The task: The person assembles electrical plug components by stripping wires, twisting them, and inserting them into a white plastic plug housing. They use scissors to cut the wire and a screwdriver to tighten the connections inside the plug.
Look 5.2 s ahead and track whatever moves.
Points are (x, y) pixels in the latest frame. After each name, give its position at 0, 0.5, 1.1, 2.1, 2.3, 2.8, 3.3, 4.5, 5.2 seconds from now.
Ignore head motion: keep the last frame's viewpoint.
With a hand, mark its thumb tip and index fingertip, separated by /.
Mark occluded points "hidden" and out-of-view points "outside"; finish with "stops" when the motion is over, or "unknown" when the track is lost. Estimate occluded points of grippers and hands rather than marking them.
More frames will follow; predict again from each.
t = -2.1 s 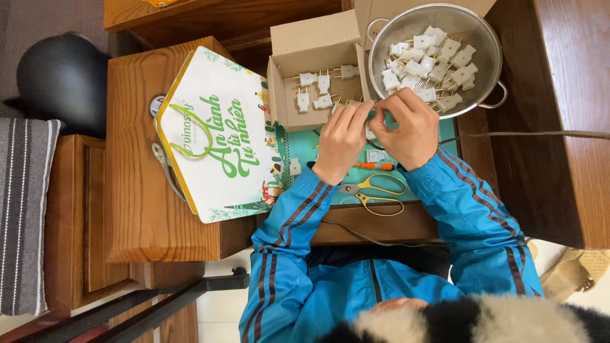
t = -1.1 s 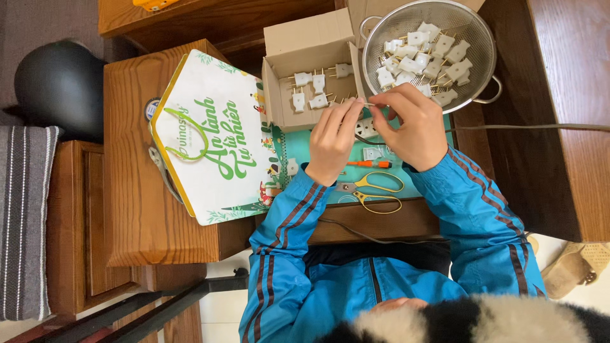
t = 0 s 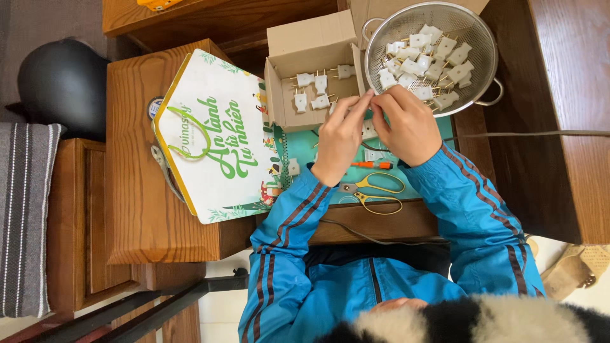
left hand: (360, 106)/(371, 92) (356, 116)/(368, 103) (357, 115)/(368, 104) (359, 105)/(369, 95) (363, 109)/(371, 101) (363, 113)/(371, 105) (368, 117)/(377, 108) (359, 117)/(368, 117) (365, 134)/(374, 127)
right hand: (378, 104)/(375, 102) (378, 109)/(375, 109) (379, 110)/(375, 109) (378, 101)/(371, 103) (380, 103)/(372, 103) (378, 106)/(373, 105) (384, 111)/(381, 112) (373, 112)/(366, 108) (381, 117)/(371, 115)

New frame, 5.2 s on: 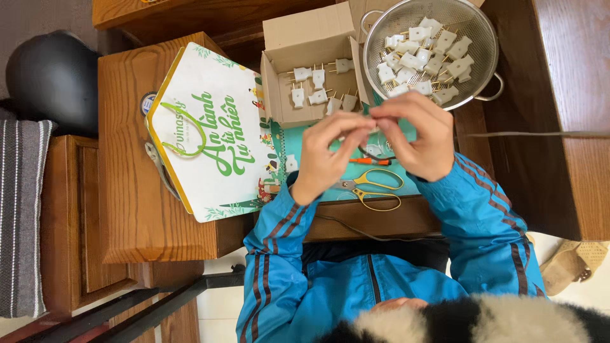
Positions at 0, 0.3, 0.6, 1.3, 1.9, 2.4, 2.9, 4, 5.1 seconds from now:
dark electrical cable: (491, 134) (501, 150) (510, 174) (503, 177) (501, 175) (502, 175) (502, 174) (495, 174) (502, 161)
left hand: (364, 131)/(374, 123) (377, 180)/(384, 179) (372, 264)/(395, 263) (404, 286)/(392, 281) (407, 281)/(391, 276) (405, 279)/(393, 274) (408, 283)/(395, 279) (409, 285)/(400, 276) (366, 175)/(382, 177)
right hand: (380, 113)/(371, 111) (383, 164)/(378, 158) (414, 251)/(399, 237) (421, 264)/(406, 253) (422, 261)/(404, 245) (419, 253)/(405, 241) (420, 256)/(404, 243) (416, 259)/(405, 242) (397, 163)/(408, 134)

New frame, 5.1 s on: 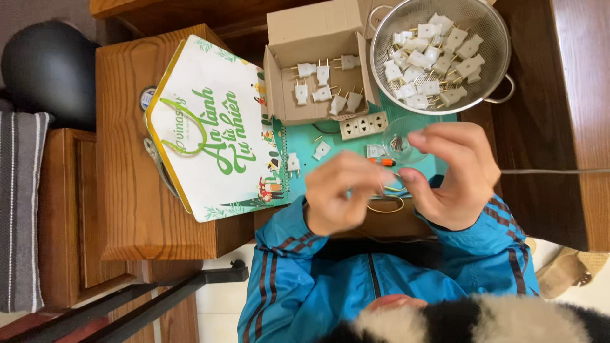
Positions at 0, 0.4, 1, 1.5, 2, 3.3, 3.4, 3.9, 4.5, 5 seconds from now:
dark electrical cable: (519, 171) (472, 128) (469, 121) (468, 118) (466, 119) (474, 127) (474, 126) (475, 125) (487, 136) (486, 141)
left hand: (372, 181)/(389, 182) (334, 86)/(337, 71) (316, 71)/(319, 62) (313, 72)/(318, 63) (320, 71)/(320, 63) (360, 90)/(360, 79) (362, 91)/(360, 79) (362, 89)/(361, 78) (365, 101)/(372, 96) (364, 99)/(370, 95)
right hand: (404, 168)/(417, 137) (390, 258)/(383, 259) (399, 280)/(393, 281) (404, 200)/(403, 207) (419, 136)/(420, 148) (366, 104)/(362, 98) (367, 101)/(363, 96) (366, 100)/(361, 97) (372, 95)/(371, 92) (379, 82)/(374, 92)

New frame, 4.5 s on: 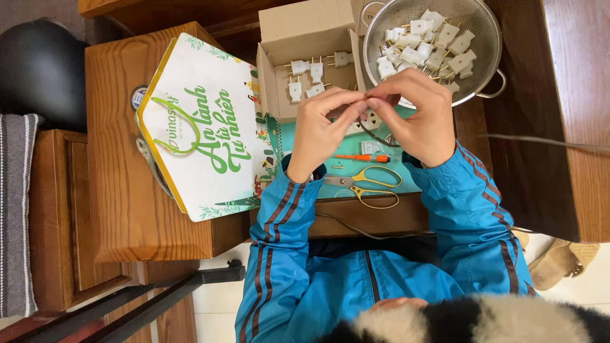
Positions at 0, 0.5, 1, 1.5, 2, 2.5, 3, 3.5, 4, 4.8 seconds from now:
left hand: (362, 102)/(369, 96) (361, 100)/(367, 95) (368, 102)/(371, 96) (366, 96)/(367, 90) (365, 99)/(367, 96) (368, 97)/(369, 94) (359, 92)/(362, 89) (366, 99)/(366, 95) (365, 102)/(369, 96) (360, 87)/(358, 77)
right hand: (369, 95)/(368, 93) (376, 83)/(371, 93) (375, 85)/(376, 88) (376, 87)/(372, 83) (372, 90)/(376, 90) (376, 85)/(378, 93) (393, 72)/(387, 77) (372, 88)/(374, 94) (366, 97)/(367, 90) (361, 96)/(362, 83)

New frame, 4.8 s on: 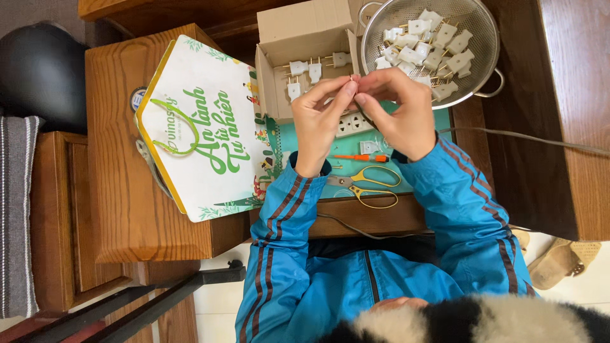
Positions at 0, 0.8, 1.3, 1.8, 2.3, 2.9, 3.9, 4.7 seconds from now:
dark electrical cable: (472, 129) (468, 127) (470, 131) (475, 135) (481, 142) (482, 140) (472, 139) (478, 148)
left hand: (357, 86)/(355, 76) (354, 85)/(351, 77) (350, 85)/(350, 78) (361, 94)/(362, 85) (364, 99)/(367, 94) (366, 91)/(370, 86) (354, 83)/(353, 77) (369, 93)/(369, 86)
right hand: (358, 95)/(360, 82) (358, 91)/(352, 73) (363, 95)/(352, 77) (366, 86)/(360, 79) (367, 89)/(367, 87) (373, 79)/(373, 86) (377, 159)/(376, 158) (373, 202)/(376, 186)

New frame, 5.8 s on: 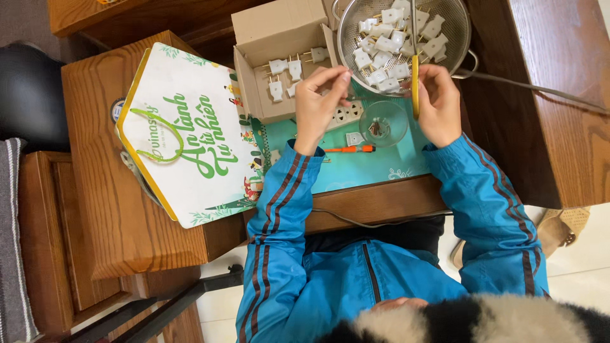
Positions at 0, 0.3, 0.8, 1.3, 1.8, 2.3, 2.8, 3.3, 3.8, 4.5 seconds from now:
dark electrical cable: (477, 75) (468, 81) (468, 95) (467, 96) (466, 97) (466, 97) (466, 103) stops
yellow-handled scissors: (415, 62) (423, 102) (403, 147) (400, 151) (401, 150) (399, 155) (397, 164) (395, 162) (394, 164) (368, 188)
left hand: (349, 78)/(352, 69) (361, 90)/(363, 82) (381, 109)/(383, 102) (380, 114)/(384, 108) (380, 117)/(384, 113) (381, 123)/(383, 121) (383, 131)/(381, 135) (379, 130)/(381, 134) (378, 132)/(380, 133) (352, 88)/(354, 81)
right hand: (416, 80)/(415, 74) (419, 133)/(416, 129) (403, 174)/(405, 159) (403, 174)/(400, 164) (410, 178)/(396, 168) (406, 180)/(395, 173) (401, 180)/(394, 183) (396, 177)/(390, 182) (394, 178)/(392, 182) (379, 203)/(388, 186)

